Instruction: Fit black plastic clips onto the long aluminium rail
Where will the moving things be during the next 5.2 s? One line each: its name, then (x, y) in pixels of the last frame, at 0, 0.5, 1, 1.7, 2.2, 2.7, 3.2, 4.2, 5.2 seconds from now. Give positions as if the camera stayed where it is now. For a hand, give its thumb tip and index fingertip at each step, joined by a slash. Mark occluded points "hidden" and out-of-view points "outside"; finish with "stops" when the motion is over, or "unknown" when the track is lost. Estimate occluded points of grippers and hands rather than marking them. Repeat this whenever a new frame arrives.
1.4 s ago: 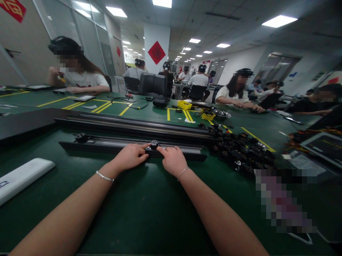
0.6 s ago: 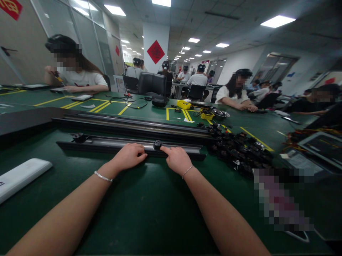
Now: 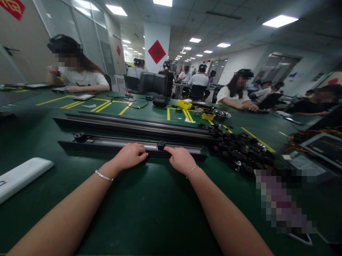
black plastic clip: (161, 145) (162, 145) (166, 146) (172, 147) (175, 147) (177, 147) (176, 148) (178, 148) (181, 148)
right hand: (172, 156)/(164, 148) (173, 157)/(165, 149) (176, 157)/(169, 149) (180, 157)/(175, 152) (182, 157)/(178, 153) (183, 158)/(178, 153) (183, 157)/(179, 153) (184, 157)/(181, 154) (185, 157)/(183, 155)

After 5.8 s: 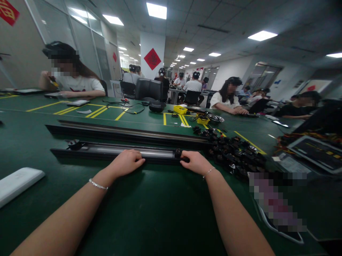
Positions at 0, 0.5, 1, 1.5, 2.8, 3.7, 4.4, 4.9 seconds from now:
black plastic clip: (178, 153) (179, 153) (181, 153) (183, 150) (183, 152) (187, 151) (190, 151) (190, 151)
left hand: (146, 160)/(140, 166) (146, 159)/(140, 166) (146, 159)/(139, 165) (143, 154)/(143, 150) (145, 155)/(146, 147) stops
right hand: (182, 162)/(180, 160) (182, 162)/(181, 161) (183, 162)/(183, 161) (180, 150)/(181, 147) (181, 152)/(179, 148) (184, 152)/(185, 150) (186, 153)/(189, 150) (187, 153)/(189, 147)

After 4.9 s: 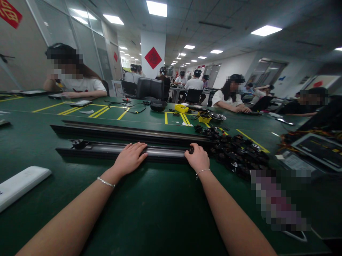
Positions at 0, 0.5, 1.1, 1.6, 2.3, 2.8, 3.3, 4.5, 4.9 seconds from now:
black plastic clip: (191, 149) (192, 149) (194, 149) (196, 149) (197, 150) (198, 150) (199, 149) (202, 150) (205, 151)
right hand: (188, 152)/(190, 146) (190, 152)/(191, 146) (192, 152)/(193, 145) (192, 151)/(196, 146) (192, 152)/(197, 146) (195, 151)/(197, 146) (195, 152)/(197, 145) (198, 152)/(197, 147) (203, 153)/(201, 150)

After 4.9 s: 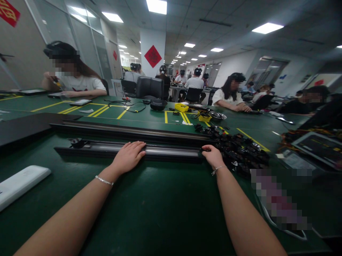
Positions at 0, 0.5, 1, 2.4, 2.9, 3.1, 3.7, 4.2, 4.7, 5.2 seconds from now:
black plastic clip: (77, 143) (77, 143) (77, 143) (75, 141) (76, 141) (76, 141) (79, 142) (80, 143) (83, 143) (85, 145)
right hand: (203, 152)/(201, 148) (206, 154)/(204, 152) (208, 159)/(203, 153) (182, 153)/(183, 146) stops

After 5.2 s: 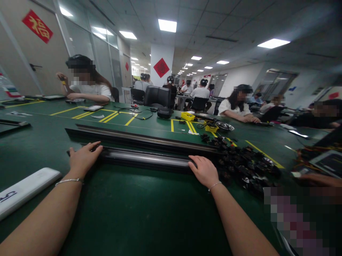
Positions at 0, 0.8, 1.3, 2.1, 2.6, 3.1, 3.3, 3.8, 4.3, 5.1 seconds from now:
black plastic clip: (95, 149) (97, 149) (101, 149) (109, 150) (112, 150) (115, 151) (115, 151) (117, 151) (119, 150) (122, 151)
left hand: (102, 146)/(99, 143) (101, 144)/(99, 141) (108, 147)/(105, 142) (114, 150)/(113, 141) (117, 150)/(116, 141) (119, 151)/(118, 142) (120, 151)/(119, 142) (122, 151)/(121, 142) (124, 151)/(122, 143) (127, 152)/(124, 143)

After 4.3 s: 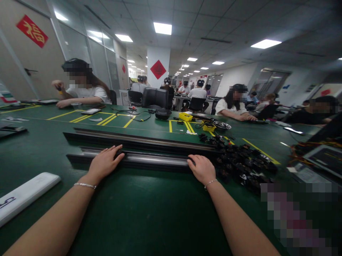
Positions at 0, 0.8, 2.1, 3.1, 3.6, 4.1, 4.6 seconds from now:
black plastic clip: (119, 153) (121, 153) (131, 154) (135, 156) (136, 157) (139, 157) (141, 156)
left hand: (123, 154)/(122, 146) (126, 154)/(124, 146) (135, 157)/(131, 146) (139, 160)/(134, 146) (139, 162)/(135, 149) (142, 163)/(138, 149) (144, 163)/(140, 149)

